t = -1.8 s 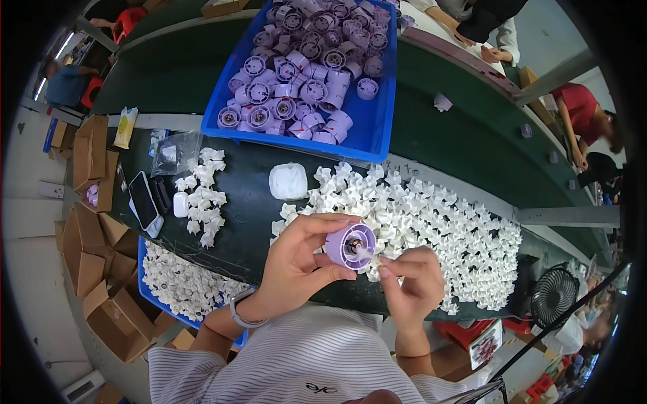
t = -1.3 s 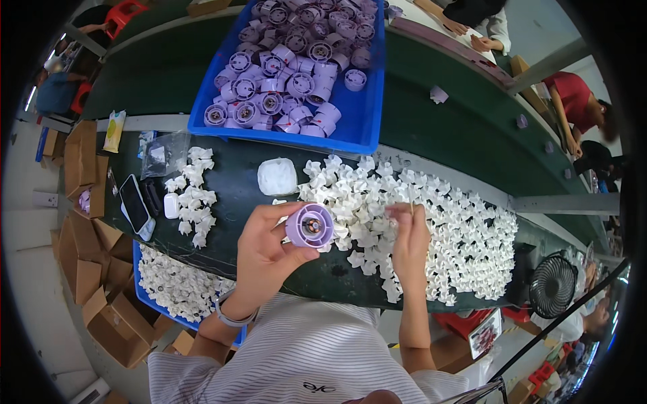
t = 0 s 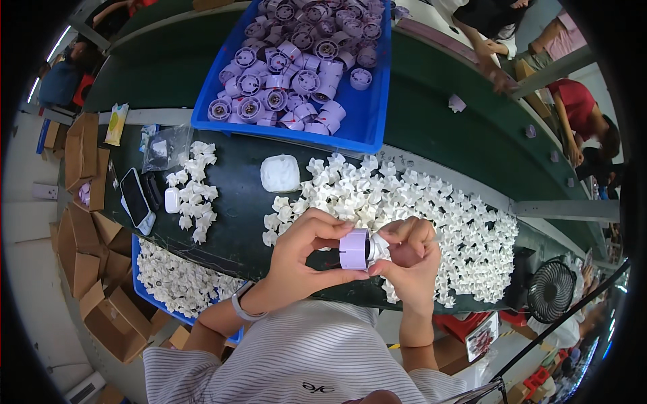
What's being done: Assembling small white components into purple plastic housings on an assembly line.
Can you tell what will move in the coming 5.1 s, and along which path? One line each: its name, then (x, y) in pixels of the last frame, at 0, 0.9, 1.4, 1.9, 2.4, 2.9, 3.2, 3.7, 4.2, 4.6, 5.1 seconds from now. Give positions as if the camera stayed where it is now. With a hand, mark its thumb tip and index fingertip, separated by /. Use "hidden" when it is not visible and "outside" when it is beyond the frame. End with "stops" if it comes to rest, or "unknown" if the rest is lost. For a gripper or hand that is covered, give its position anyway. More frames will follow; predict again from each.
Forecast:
purple plastic housing: (355, 249) (409, 166) (417, 131) (423, 95) stops
purple plastic housing: (335, 111) (335, 111) (341, 107) (348, 103) (354, 99) (325, 206) (306, 233) (339, 241) (343, 245) (343, 247) (298, 223)
thin wooden applicator stick: hidden hidden hidden hidden hidden (400, 231) (389, 239) (376, 248) (367, 251) (363, 252) hidden
left hand: (358, 272)/(348, 231) (398, 186)/(400, 153) (395, 88)/(400, 80) (345, 121)/(340, 106) (353, 108)/(351, 81) (334, 231)/(329, 179) (326, 255)/(319, 202) (351, 278)/(340, 214) (353, 283)/(342, 218) (353, 287)/(341, 220) (299, 238)/(291, 204)
right hand: (369, 267)/(412, 252) (407, 228)/(431, 235) (399, 253)/(413, 266) (416, 243)/(402, 258) (415, 247)/(400, 263) (406, 236)/(393, 230) (396, 241)/(386, 244) (381, 253)/(383, 249) (373, 259)/(378, 250) (368, 262)/(376, 253) (368, 233)/(380, 226)

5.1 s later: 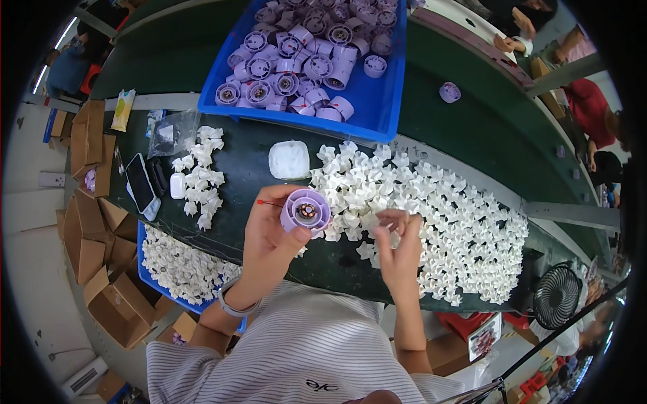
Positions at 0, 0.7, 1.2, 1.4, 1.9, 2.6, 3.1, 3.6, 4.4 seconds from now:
purple plastic housing: (305, 212) (315, 223) (339, 235) (345, 238) (350, 257) (408, 132) (427, 82) stops
purple plastic housing: (375, 66) (375, 66) (375, 66) (375, 66) (375, 66) (375, 66) (378, 60) (381, 54) (349, 226)
small white fan impeller: hidden (365, 205) (371, 229) (372, 231) (373, 251) hidden hidden hidden hidden
left hand: (306, 228)/(299, 192) (339, 253)/(317, 192) (364, 264)/(348, 211) (367, 263)/(351, 213) (370, 282)/(361, 232) (423, 89)/(425, 77) (392, 69)/(392, 50) (385, 67)/(377, 39) (353, 256)/(341, 201)
right hand: (378, 225)/(390, 218) (364, 214)/(392, 210) (375, 244)/(410, 231) (374, 247)/(413, 234) (366, 266)/(412, 246) (396, 245)/(410, 258) (423, 236)/(416, 251) (411, 233)/(395, 247) (384, 248)/(394, 238)

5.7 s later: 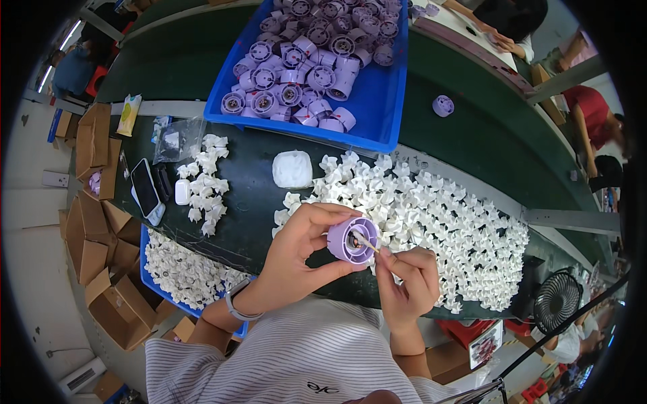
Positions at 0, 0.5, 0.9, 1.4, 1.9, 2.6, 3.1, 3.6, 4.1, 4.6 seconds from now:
purple plastic housing: (353, 240) (330, 226) (321, 222) (340, 231) (358, 247) (364, 255) (376, 270) (432, 112) (422, 99) (410, 87)
thin wooden applicator stick: (370, 245) (397, 227) (369, 220) (415, 228) (422, 236) (432, 247) (430, 279) (448, 237) (390, 220) (335, 204)
small white fan impeller: hidden hidden (354, 227) (378, 230) (382, 244) (386, 253) (389, 270) hidden hidden hidden
left hand: (353, 269)/(347, 219) (338, 255)/(321, 210) (331, 247)/(312, 203) (347, 258)/(340, 212) (362, 275)/(362, 226) (364, 279)/(369, 234) (373, 292)/(383, 254) (423, 118)/(438, 97) (409, 87)/(411, 80) (366, 127)/(357, 112)
right hand: (375, 257)/(383, 255) (399, 231)/(396, 238) (354, 237)/(370, 231) (377, 240)/(410, 236) (376, 260)/(417, 243) (372, 272)/(415, 257) (373, 294)/(419, 277) (419, 243)/(437, 256) (440, 244)/(423, 255) (343, 214)/(343, 212)

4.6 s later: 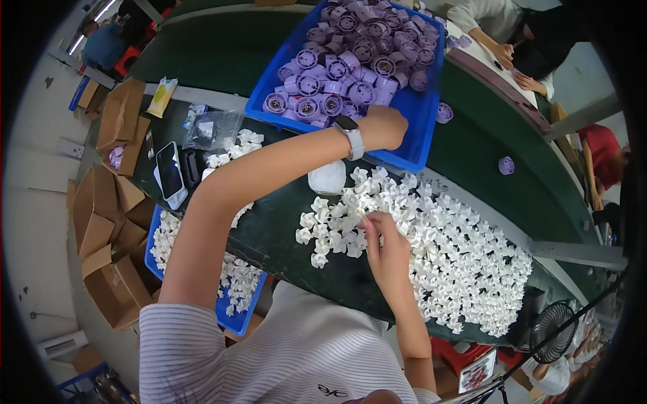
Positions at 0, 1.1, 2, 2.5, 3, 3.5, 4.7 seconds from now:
purple plastic housing: hidden (289, 188) (360, 229) (368, 235) (363, 226) (364, 226) (390, 243)
thin wooden applicator stick: (361, 213) (351, 197) (388, 241) (390, 249) (415, 245) hidden hidden
small white fan impeller: hidden hidden hidden hidden hidden (404, 231) (402, 248)
left hand: (394, 146)/(387, 131) (305, 211)/(282, 166) (367, 255)/(364, 205) (371, 262)/(372, 212) (367, 253)/(364, 205) (366, 254)/(362, 207) (386, 266)/(387, 227)
right hand: (368, 224)/(368, 222) (363, 208)/(364, 201) (398, 251)/(405, 241) (402, 255)/(406, 250) (404, 241)/(423, 238) (396, 234)/(416, 230) (405, 255)/(430, 262)

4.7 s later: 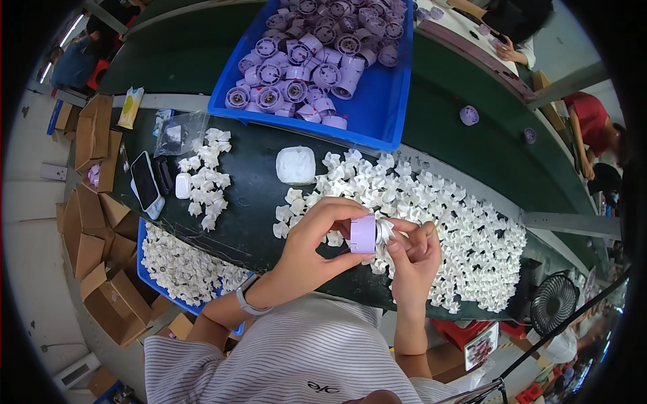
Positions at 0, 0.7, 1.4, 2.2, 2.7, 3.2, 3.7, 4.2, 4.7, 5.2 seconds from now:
purple plastic housing: (363, 234) (367, 242) (448, 110) (441, 93) stops
purple plastic housing: (326, 77) (326, 77) (326, 77) (315, 72) (305, 67) (341, 216) (352, 232) (353, 234) (245, 184) (239, 185)
thin wooden applicator stick: hidden (434, 245) (451, 227) hidden hidden (391, 240) (381, 242) (382, 247) (307, 242) (316, 241)
left hand: (367, 255)/(364, 214) (366, 266)/(371, 221) (429, 126)/(441, 101) (325, 88)/(334, 74) (340, 90)/(314, 49) (355, 254)/(340, 194) (359, 268)/(350, 211) (357, 271)/(348, 213) (258, 201)/(235, 172) (256, 201)/(230, 171)
right hand: (388, 242)/(416, 247) (383, 256)/(420, 253) (420, 227)/(440, 242) (425, 237)/(420, 251) (417, 236)/(400, 250) (397, 245)/(398, 240) (382, 250)/(392, 242) (387, 252)/(392, 248) (299, 265)/(314, 246) (311, 264)/(325, 253)

